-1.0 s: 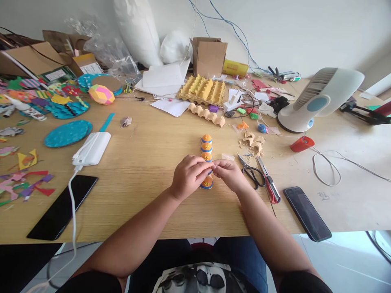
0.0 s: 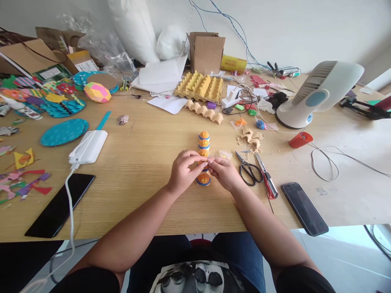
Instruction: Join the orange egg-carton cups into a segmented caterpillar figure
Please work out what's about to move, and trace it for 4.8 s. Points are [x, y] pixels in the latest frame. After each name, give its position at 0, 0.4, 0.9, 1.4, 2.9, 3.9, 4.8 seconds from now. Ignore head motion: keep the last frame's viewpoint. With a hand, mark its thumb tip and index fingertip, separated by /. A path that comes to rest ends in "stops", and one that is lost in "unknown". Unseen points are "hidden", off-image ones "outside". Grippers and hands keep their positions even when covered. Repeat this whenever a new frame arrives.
right hand: [207, 160]/[206, 165] [208, 161]/[205, 164] [208, 161]/[205, 165] [216, 153]/[208, 161] [207, 159]/[204, 162] stops

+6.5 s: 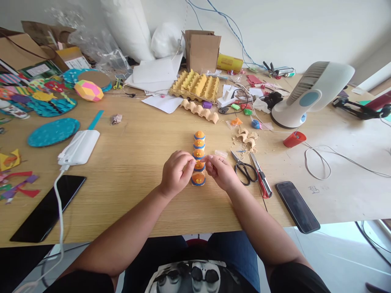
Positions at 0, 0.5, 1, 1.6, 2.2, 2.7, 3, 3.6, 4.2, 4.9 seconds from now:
left hand: [193, 160]/[194, 165] [195, 160]/[195, 160] [192, 158]/[192, 166] [198, 163]/[201, 161] [198, 163]/[200, 162] [198, 163]/[200, 162] [199, 163]/[200, 159] stops
right hand: [208, 154]/[204, 163] [208, 155]/[204, 164] [208, 155]/[204, 164] [203, 161]/[202, 164] [203, 161]/[202, 164] [203, 160]/[202, 165] [203, 161]/[202, 163] [204, 160]/[203, 163] [207, 156]/[206, 165] [206, 158]/[204, 164]

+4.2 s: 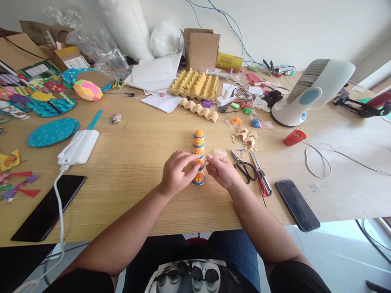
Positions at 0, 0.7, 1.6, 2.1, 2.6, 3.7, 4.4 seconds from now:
right hand: [207, 154]/[205, 164] [205, 157]/[203, 162] [202, 160]/[202, 168] stops

